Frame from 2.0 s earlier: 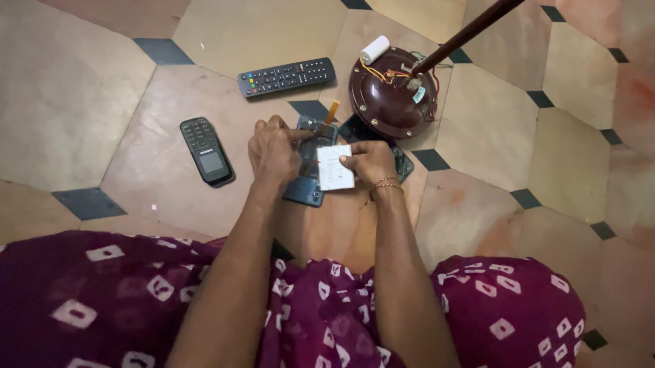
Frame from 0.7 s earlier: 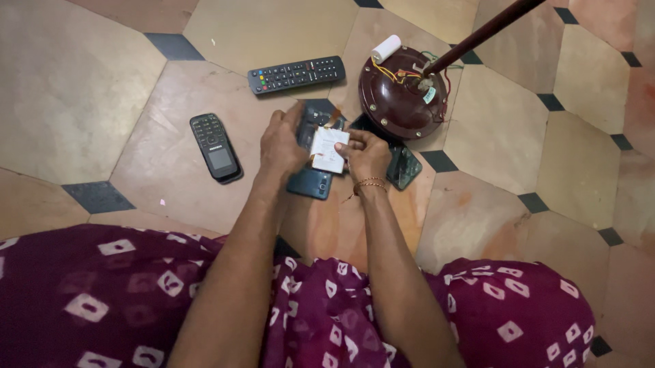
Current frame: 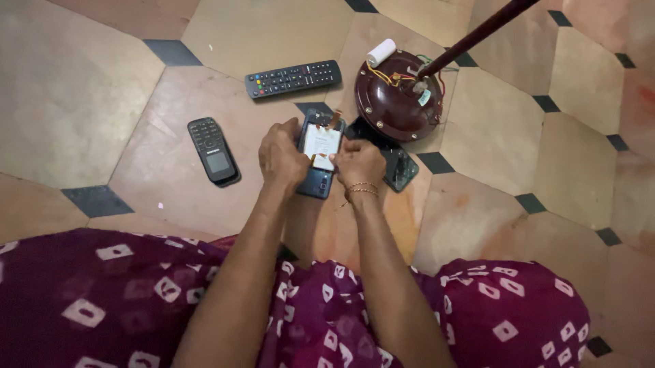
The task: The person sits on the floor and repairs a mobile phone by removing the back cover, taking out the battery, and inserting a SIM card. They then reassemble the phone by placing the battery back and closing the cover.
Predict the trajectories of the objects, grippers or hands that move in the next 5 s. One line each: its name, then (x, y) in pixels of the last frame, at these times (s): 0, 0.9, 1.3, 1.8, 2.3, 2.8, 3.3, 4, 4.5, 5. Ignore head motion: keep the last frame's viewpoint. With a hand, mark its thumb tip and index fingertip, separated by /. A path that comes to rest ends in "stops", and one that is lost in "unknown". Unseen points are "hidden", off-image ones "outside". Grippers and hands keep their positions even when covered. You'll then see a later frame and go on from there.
left hand: (303, 150)/(298, 129) (300, 152)/(309, 125) (311, 155)/(314, 137) (329, 162)/(314, 139) (313, 142)/(308, 125) (315, 140)/(318, 113) (318, 141)/(317, 125) (321, 150)/(320, 126) (317, 136)/(314, 126) (319, 132)/(314, 124)
right hand: (332, 157)/(346, 148) (336, 158)/(338, 131) (332, 158)/(331, 136) (334, 156)/(333, 133) (331, 160)/(334, 130) (332, 159)/(325, 145) (342, 154)/(346, 140) (327, 154)/(345, 142) (321, 148)/(351, 142) (337, 139)/(341, 118)

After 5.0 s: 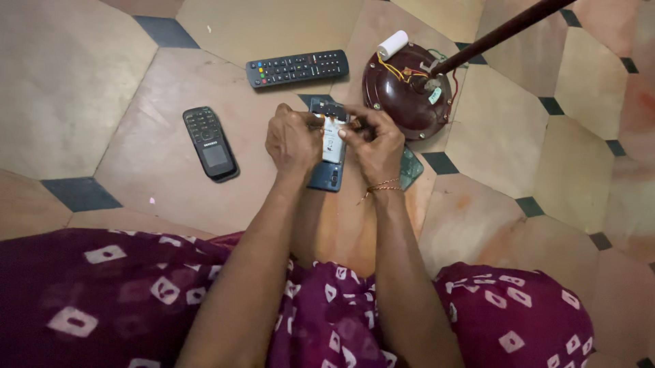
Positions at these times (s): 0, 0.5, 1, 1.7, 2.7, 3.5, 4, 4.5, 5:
left hand: (326, 126)/(320, 116) (321, 127)/(319, 119) (316, 128)/(318, 119) (316, 126)/(318, 117) (315, 128)/(318, 119) (318, 130)/(317, 119) (317, 129)/(319, 121) (315, 130)/(319, 119) (311, 128)/(318, 121)
right hand: (345, 134)/(350, 112) (338, 148)/(341, 135) (331, 162)/(333, 152) (331, 161)/(329, 156) (327, 169)/(330, 152) (334, 156)/(335, 137) (330, 151)/(332, 139) (328, 151)/(326, 143) (321, 165)/(337, 156)

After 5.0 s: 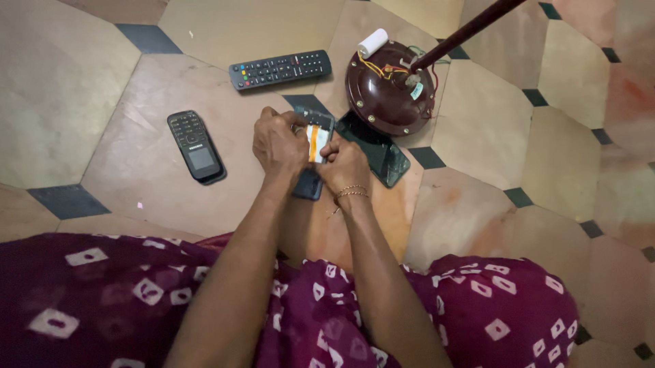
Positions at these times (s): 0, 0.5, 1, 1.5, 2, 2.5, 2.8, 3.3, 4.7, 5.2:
white phone battery: (312, 144) (313, 136) (318, 144) (346, 128) (348, 104) (359, 104) (358, 110) (347, 119) (345, 106) (334, 98)
blue smartphone with open back: (310, 153) (311, 146) (319, 153) (348, 139) (350, 105) (362, 98) (361, 106) (350, 119) (347, 109) (335, 102)
left hand: (297, 129)/(304, 121) (303, 125)/(302, 122) (307, 138)/(292, 120) (355, 151)/(324, 96) (342, 105)/(335, 92) (353, 105)/(346, 92) (355, 101)/(348, 97) (342, 91)/(337, 102) (336, 112)/(325, 93) (324, 103)/(313, 84)
right hand: (310, 165)/(325, 156) (318, 146)/(325, 139) (317, 159)/(327, 142) (343, 149)/(361, 112) (354, 143)/(363, 90) (383, 81)/(365, 85) (365, 96)/(363, 90) (348, 103)/(344, 93) (341, 135)/(355, 87) (337, 137)/(349, 78)

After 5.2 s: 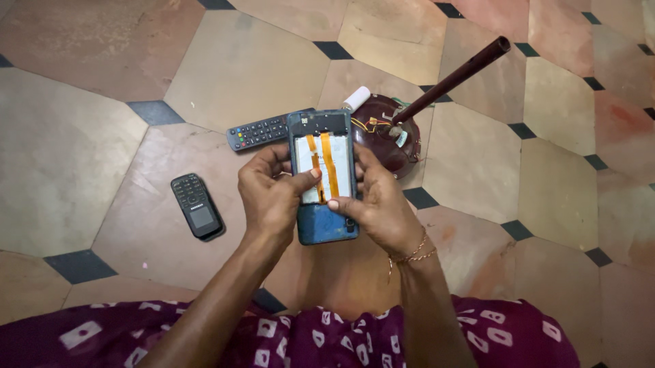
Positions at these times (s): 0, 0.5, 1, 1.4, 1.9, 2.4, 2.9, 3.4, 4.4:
white phone battery: (323, 169) (322, 162) (322, 165) (310, 156) (275, 178) (252, 177) (231, 176) stops
blue smartphone with open back: (323, 177) (322, 169) (323, 173) (313, 165) (277, 187) (220, 182) (235, 182) stops
black TV remote control: (273, 130) (273, 130) (273, 130) (273, 130) (273, 130) (273, 130) (289, 150) (358, 186) (374, 174)
left hand: (315, 171)/(304, 153) (317, 167)/(305, 149) (317, 167)/(304, 151) (304, 159)/(291, 144) (226, 115)/(193, 104) (215, 102)/(180, 88) (239, 116)/(205, 105) (335, 152)/(331, 125) (366, 156)/(369, 126)
right hand: (330, 205)/(338, 145) (334, 186)/(355, 127) (331, 190)/(347, 139) (345, 187)/(335, 151) (297, 210)/(296, 183) (278, 179)/(279, 177) (294, 173)/(297, 162) (379, 220)/(352, 190) (403, 239)/(373, 180)

